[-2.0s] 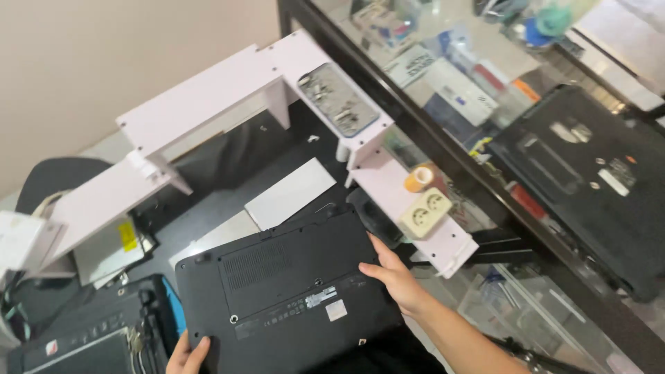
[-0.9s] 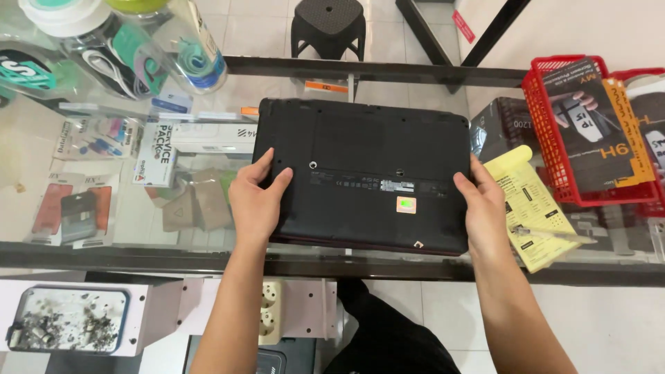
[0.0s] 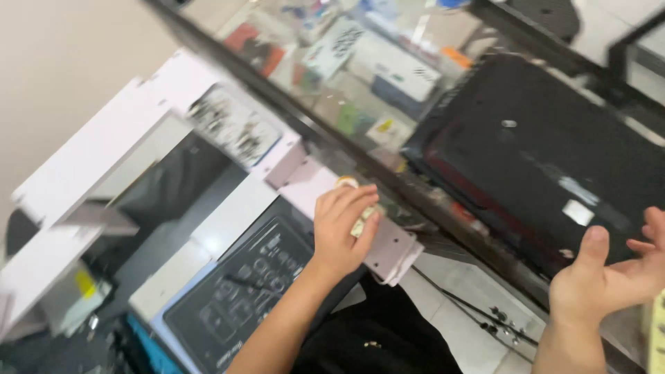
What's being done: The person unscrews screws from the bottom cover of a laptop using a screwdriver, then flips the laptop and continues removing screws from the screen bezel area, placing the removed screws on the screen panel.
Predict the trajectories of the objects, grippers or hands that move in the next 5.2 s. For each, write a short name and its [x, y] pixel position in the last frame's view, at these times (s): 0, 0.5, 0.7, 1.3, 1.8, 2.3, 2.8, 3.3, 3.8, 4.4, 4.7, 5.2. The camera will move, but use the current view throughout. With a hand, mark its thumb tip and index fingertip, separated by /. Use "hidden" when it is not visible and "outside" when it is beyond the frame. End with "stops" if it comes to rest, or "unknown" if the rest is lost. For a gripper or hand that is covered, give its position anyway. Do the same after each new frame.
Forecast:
laptop screen assembly: outside outside outside outside outside outside outside outside [163, 330] [174, 341] [178, 340] [167, 356]
black screwdriver with blue cap: hidden [297, 315] [297, 315] [274, 325] [217, 357] outside outside outside outside outside outside [229, 336]
left hand: [373, 212]/[370, 194] [267, 351]/[262, 341] outside outside outside outside outside outside outside outside outside outside
right hand: [583, 226]/[644, 215] [317, 328]/[313, 306] [326, 334]/[321, 313] [316, 322]/[308, 319] [267, 342]/[257, 342] [224, 371]/[215, 373] outside outside/[221, 369] [309, 366]/[311, 355] outside [305, 367]/[313, 357] [254, 330]/[265, 308]

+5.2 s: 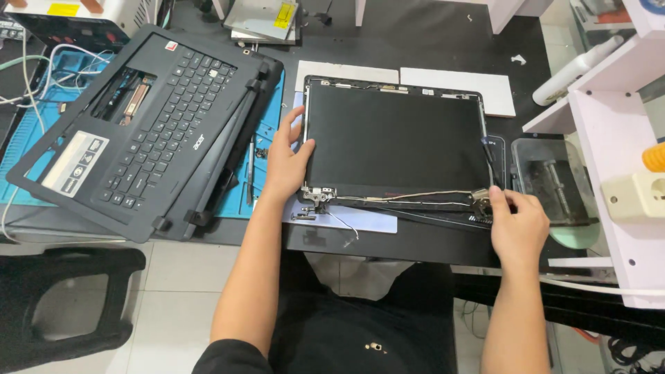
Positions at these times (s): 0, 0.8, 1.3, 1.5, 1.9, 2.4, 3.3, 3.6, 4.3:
laptop screen assembly: [395, 142] [407, 146] [401, 151] [399, 150] [401, 151] [404, 153] [398, 140] stops
black screwdriver with blue cap: [490, 169] [507, 143] [495, 144] [490, 145] [491, 142] [498, 141] [476, 239] [466, 226] [462, 237]
left hand: [312, 144]/[301, 107] [320, 140]/[316, 110] [331, 148]/[327, 124] [330, 147]/[325, 124] [331, 148]/[318, 122] [336, 153]/[321, 116] [374, 290]/[373, 287] [383, 274]/[383, 270] [380, 298]/[383, 291]
right hand: [494, 189]/[507, 191] [495, 168]/[502, 178] [490, 167]/[498, 174] [488, 166]/[498, 173] [489, 167]/[504, 175] [497, 165]/[511, 164] [468, 211]/[468, 196] [455, 215]/[451, 204] [446, 227]/[446, 215]

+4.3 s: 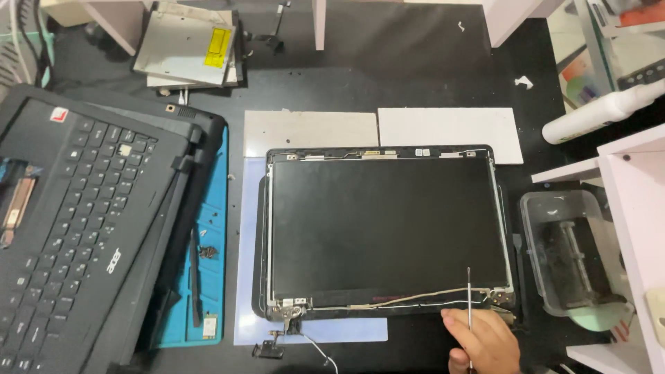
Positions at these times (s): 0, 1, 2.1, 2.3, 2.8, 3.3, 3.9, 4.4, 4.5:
black screwdriver with blue cap: [470, 353] [469, 348] [361, 268] [367, 270] [370, 275] [372, 255] [384, 244] [358, 267] [355, 265]
small magnet clump of screws: [208, 252] [208, 252] [325, 240] [331, 242] [330, 243] [329, 239] [322, 235] [323, 247] [321, 248]
left hand: [375, 346]/[378, 335] [225, 312]/[224, 289] [325, 253]/[326, 236] [332, 254]/[333, 236] [332, 252]/[336, 238] [331, 252]/[331, 233] [329, 248]/[329, 230] [333, 254]/[332, 212] [335, 257]/[333, 209]
right hand: [449, 337]/[447, 316] [451, 322]/[456, 304] [332, 260]/[329, 241] [337, 255]/[337, 242] [344, 254]/[345, 253] [353, 246]/[351, 241] [363, 241]/[362, 237] [331, 261]/[331, 242] [330, 262]/[328, 245]

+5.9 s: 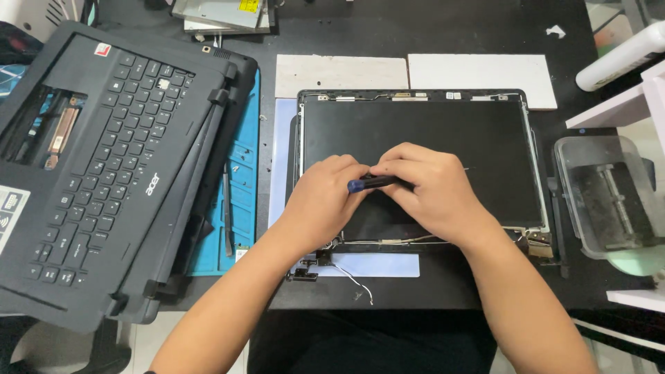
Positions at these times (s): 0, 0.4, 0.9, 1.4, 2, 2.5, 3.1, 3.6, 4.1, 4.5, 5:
black screwdriver with blue cap: [398, 179] [404, 175] [413, 168] [408, 169] [427, 170] [413, 179] [408, 182] [423, 166] [403, 185] [412, 175] [408, 173]
small magnet clump of screws: hidden hidden [379, 173] [374, 172] [373, 188] [376, 186] [378, 183] [372, 177] [374, 184] [354, 175] [329, 163]
left hand: [369, 188]/[368, 176] [373, 190]/[370, 180] [374, 181]/[373, 168] [370, 178]/[373, 165] [382, 198]/[377, 182] [384, 197]/[379, 178] [379, 196]/[387, 180] [375, 189]/[381, 173] [377, 194]/[386, 179] [382, 186]/[387, 176] [383, 182]/[387, 171]
right hand: [385, 184]/[377, 167] [386, 182]/[386, 172] [391, 174]/[389, 171] [388, 174]/[389, 168] [405, 174]/[407, 167] [394, 187]/[393, 172] [398, 188]/[390, 180] [403, 171]/[399, 159] [394, 192]/[390, 181] [398, 182]/[392, 168] [400, 179]/[400, 170]

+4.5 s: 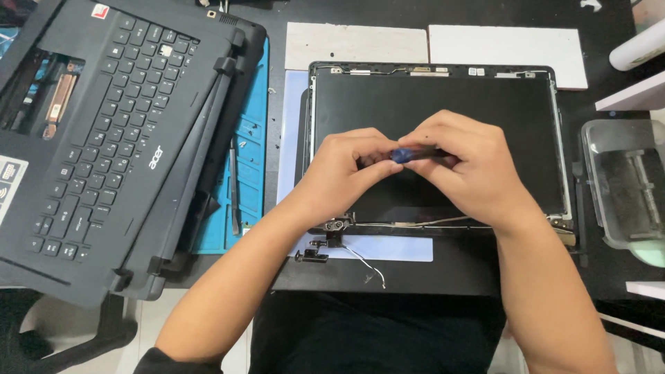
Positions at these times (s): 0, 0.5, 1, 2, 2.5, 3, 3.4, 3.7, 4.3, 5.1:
black screwdriver with blue cap: [431, 154] [427, 152] [435, 150] [445, 145] [428, 176] [413, 182] [469, 135] [449, 148] [426, 167] [408, 175]
small magnet clump of screws: [369, 152] [342, 139] [316, 126] [381, 167] [384, 166] [384, 168] [351, 127] [357, 132] [381, 163] [379, 160]
left hand: [398, 165]/[404, 155] [400, 161]/[405, 149] [319, 135]/[321, 120] [377, 176]/[385, 158] [381, 179]/[393, 166] [382, 177]/[392, 162] [354, 141]/[362, 124] [358, 145]/[365, 131] [375, 171]/[390, 153] [379, 172]/[384, 147]
right hand: [415, 162]/[410, 146] [417, 158]/[418, 148] [416, 158]/[411, 147] [418, 151]/[417, 138] [398, 171]/[395, 159] [397, 170]/[403, 167] [451, 141]/[450, 130] [433, 157]/[435, 146] [394, 164]/[400, 150] [401, 156]/[397, 150]

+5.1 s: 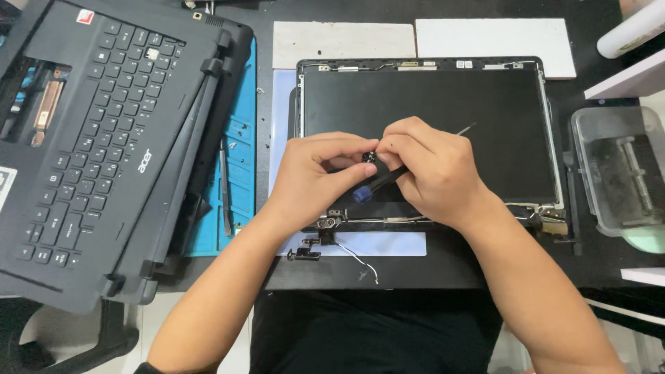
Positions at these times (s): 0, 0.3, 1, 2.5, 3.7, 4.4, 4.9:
black screwdriver with blue cap: [400, 172] [426, 150] [476, 118] [494, 119] [486, 119] [462, 112] [410, 76]
small magnet clump of screws: [370, 158] [364, 157] hidden [241, 169] stops
tiny dark screw: hidden hidden [382, 166] [345, 175] [345, 170] [340, 165] [333, 168]
left hand: [371, 170]/[375, 145] [367, 169]/[370, 144] [242, 171]/[245, 155] [332, 179]/[352, 150] [349, 178]/[344, 165] [343, 174]/[336, 166] [340, 175]/[331, 168]
right hand: [393, 154]/[387, 148] [410, 132]/[413, 136] [451, 136]/[450, 126] [475, 120]/[541, 81] [483, 114]/[565, 66] [509, 94]/[531, 67] [424, 55]/[424, 50]

